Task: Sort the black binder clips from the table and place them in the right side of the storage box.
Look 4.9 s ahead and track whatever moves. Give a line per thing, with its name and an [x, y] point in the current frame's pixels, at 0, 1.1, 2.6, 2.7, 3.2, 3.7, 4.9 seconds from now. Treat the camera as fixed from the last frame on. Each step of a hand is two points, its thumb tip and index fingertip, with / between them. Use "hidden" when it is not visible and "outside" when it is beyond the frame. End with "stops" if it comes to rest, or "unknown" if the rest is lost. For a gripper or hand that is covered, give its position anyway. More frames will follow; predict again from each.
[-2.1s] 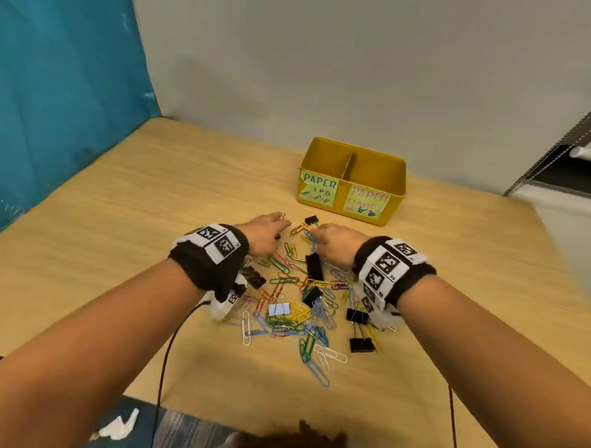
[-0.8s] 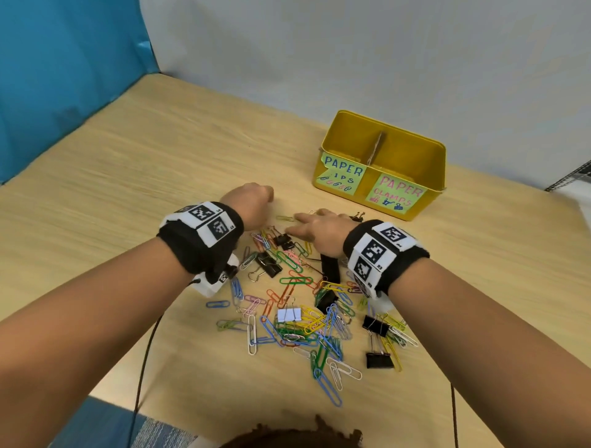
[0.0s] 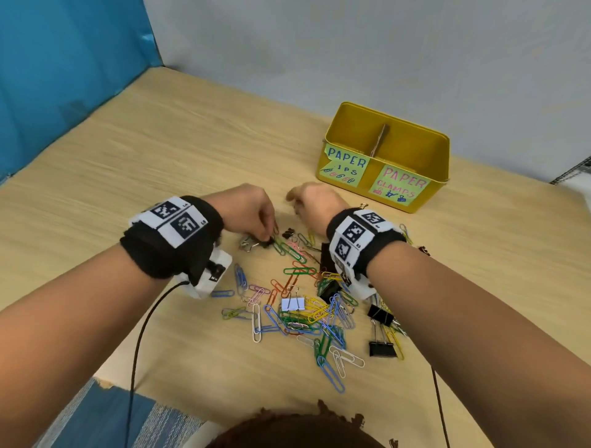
medium black binder clip: [264, 243] [241, 208] stops
small black binder clip: hidden [302, 235] [308, 199] stops
left hand: [269, 238]/[272, 236] [242, 247]/[256, 226] [249, 332]/[266, 263] [235, 338]/[260, 271] [273, 300]/[269, 239] [263, 264]/[281, 236] [274, 256]/[275, 231]
right hand: [302, 207]/[286, 197] [308, 221]/[296, 216] [327, 277]/[318, 255] [331, 261]/[317, 238] [304, 287]/[289, 236] [310, 244]/[304, 239] [330, 206]/[324, 206]

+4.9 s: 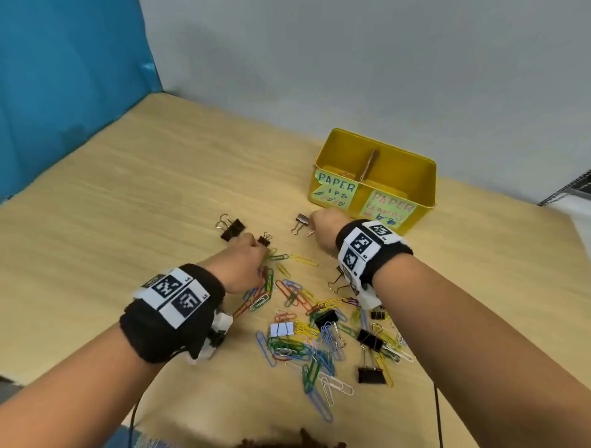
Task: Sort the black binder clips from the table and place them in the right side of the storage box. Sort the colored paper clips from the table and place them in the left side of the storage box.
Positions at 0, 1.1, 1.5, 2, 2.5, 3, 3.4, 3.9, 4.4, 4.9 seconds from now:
light blue binder clip: [282, 329] [276, 324] [249, 346] [230, 354] stops
medium black binder clip: [326, 320] [326, 320] [310, 298] [302, 297] [292, 301] [282, 304] [252, 340] stops
left hand: [264, 279]/[266, 253] [272, 309]/[278, 312] [261, 331]/[272, 321] [256, 343]/[253, 330] [224, 369]/[221, 338] [273, 317]/[303, 294] [278, 328]/[285, 303] [274, 310]/[295, 280] [232, 315]/[245, 308] [263, 288]/[270, 280]
right hand: [321, 229]/[315, 228] [329, 312]/[330, 303] [321, 290]/[323, 289] [310, 293]/[313, 293] [246, 364]/[261, 302] [303, 332]/[326, 293] [288, 324]/[312, 286] [308, 348]/[310, 274] [315, 343]/[312, 345] [290, 358]/[278, 359]

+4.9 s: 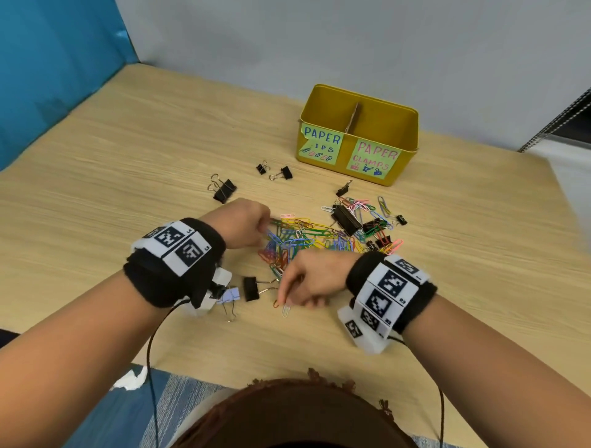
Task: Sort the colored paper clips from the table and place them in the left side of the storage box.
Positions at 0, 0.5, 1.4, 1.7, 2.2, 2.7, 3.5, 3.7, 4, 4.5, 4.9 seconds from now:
bunch of colored paper clips: [300, 238] [296, 239] [333, 75] hidden hidden hidden hidden hidden hidden hidden hidden
linked blue paper clips: hidden hidden hidden hidden [322, 139] [320, 134] [295, 118] [294, 121] [310, 106] hidden hidden
small bunch of colored paper clips: hidden hidden hidden hidden hidden hidden [275, 238] [276, 236] [284, 223] [292, 241] [280, 217]
bunch of colored paper clips: hidden hidden hidden hidden hidden hidden [313, 266] [313, 266] [313, 266] [306, 269] [297, 258]
left hand: [259, 240]/[265, 232] [285, 274]/[282, 219] [325, 105]/[326, 88] [323, 114]/[315, 110] [271, 252]/[281, 240] [280, 276]/[288, 235] [266, 243]/[275, 234] [268, 240]/[275, 228] [283, 234]/[285, 225] [282, 251]/[293, 245] [273, 227]/[284, 220]
right hand: [290, 298]/[279, 301] [301, 262]/[301, 214] [340, 93]/[338, 82] [339, 99]/[328, 93] [303, 228]/[292, 234] [332, 155]/[321, 136] [287, 152]/[295, 145] [299, 114]/[306, 102] [327, 94]/[328, 90] [310, 279]/[316, 251] [308, 258]/[299, 250]

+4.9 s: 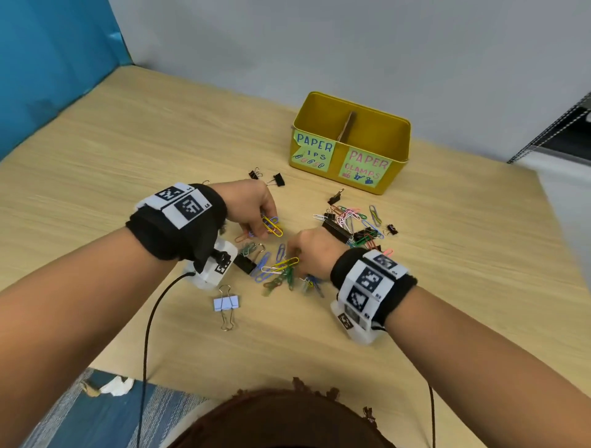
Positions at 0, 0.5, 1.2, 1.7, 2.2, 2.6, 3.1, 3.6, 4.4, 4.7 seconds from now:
large black binder clip: [336, 230] [336, 230] [336, 230] hidden hidden hidden hidden [324, 229] [259, 212] [236, 206]
medium black binder clip: [245, 264] [245, 264] [245, 264] [223, 282] [212, 274] [191, 253] hidden hidden hidden [194, 239]
small bunch of colored paper clips: [271, 225] [312, 98] hidden hidden hidden hidden hidden hidden hidden hidden
bunch of colored paper clips: [288, 266] [336, 92] hidden hidden hidden hidden hidden hidden hidden hidden
left hand: [263, 235]/[275, 228] [309, 121]/[309, 112] [276, 173]/[282, 175] [235, 265]/[215, 263] [222, 267]/[206, 263] [199, 243]/[187, 235] [267, 265]/[286, 262] [294, 240]/[301, 243] [292, 203]/[307, 191] [330, 227]/[340, 228]
right hand: [298, 267]/[289, 258] [331, 88]/[339, 79] [303, 183]/[289, 180] [266, 228]/[258, 231] [266, 235]/[257, 231] [275, 229]/[247, 213] [332, 236]/[311, 244] [343, 226]/[336, 224] [350, 196]/[337, 190] [367, 211]/[353, 211]

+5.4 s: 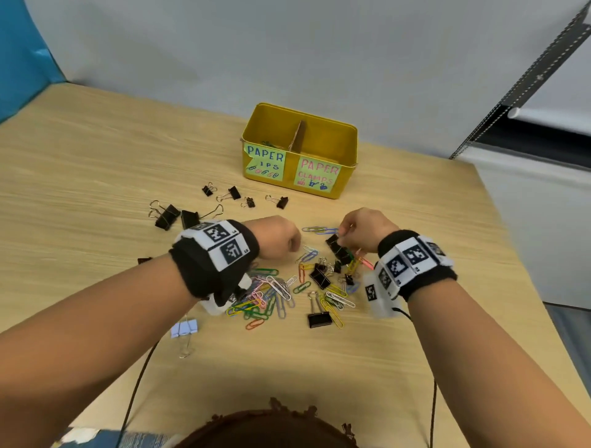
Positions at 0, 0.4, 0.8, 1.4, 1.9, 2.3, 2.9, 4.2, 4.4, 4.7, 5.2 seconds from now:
black binder clip: [338, 248] [323, 229] [293, 219] [250, 205] stops
left hand: [285, 243]/[297, 248] [324, 236]/[327, 220] [260, 218]/[272, 185] [328, 262]/[328, 261] [344, 243]/[339, 245] [310, 246]/[319, 241] [322, 260]/[330, 250] [320, 253]/[334, 228] [315, 245]/[327, 230] [305, 244]/[312, 244] [310, 242]/[323, 239]
right hand: [345, 240]/[340, 238] [329, 225]/[331, 222] [348, 234]/[344, 226] [367, 256]/[362, 251] [355, 273]/[353, 272] [332, 273]/[335, 261] [359, 294]/[362, 295] [372, 234]/[360, 233] [356, 241]/[346, 237] [377, 247]/[368, 247] [356, 264]/[363, 249]

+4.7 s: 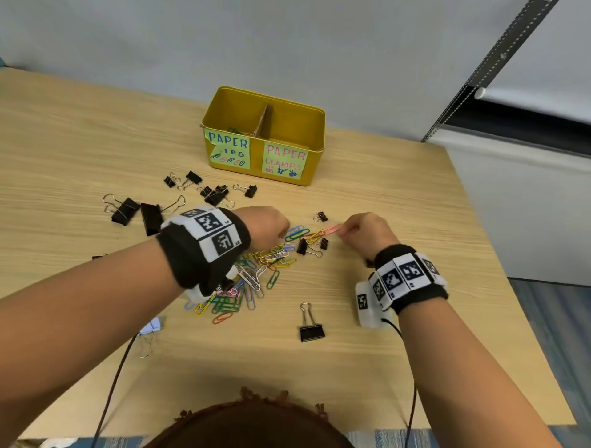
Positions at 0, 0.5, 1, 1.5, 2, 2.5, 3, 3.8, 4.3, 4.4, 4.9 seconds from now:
bunch of colored paper clips: hidden hidden [231, 282] [236, 276] [232, 203] hidden hidden hidden hidden hidden hidden
bunch of colored paper clips: hidden hidden [263, 258] [256, 266] [279, 197] [237, 105] hidden hidden hidden hidden hidden
small bunch of colored paper clips: hidden hidden hidden hidden [245, 271] [245, 271] [245, 271] [244, 276] [246, 268] [246, 268] [267, 214]
left hand: [273, 233]/[282, 232] [278, 231]/[293, 227] [220, 252]/[243, 232] [225, 296]/[227, 258] [228, 219]/[232, 206] [243, 118]/[226, 110] [236, 251]/[255, 232] [230, 310]/[225, 255] [223, 276]/[230, 262] [222, 274]/[230, 263] [220, 239]/[220, 231]
right hand: [347, 232]/[340, 233] [327, 251]/[334, 235] [285, 234]/[273, 222] [252, 275]/[243, 252] [271, 197]/[270, 185] [237, 91]/[231, 93] [287, 236]/[285, 237] [252, 304]/[256, 249] [252, 277]/[246, 260] [254, 274]/[249, 259] [267, 227]/[263, 214]

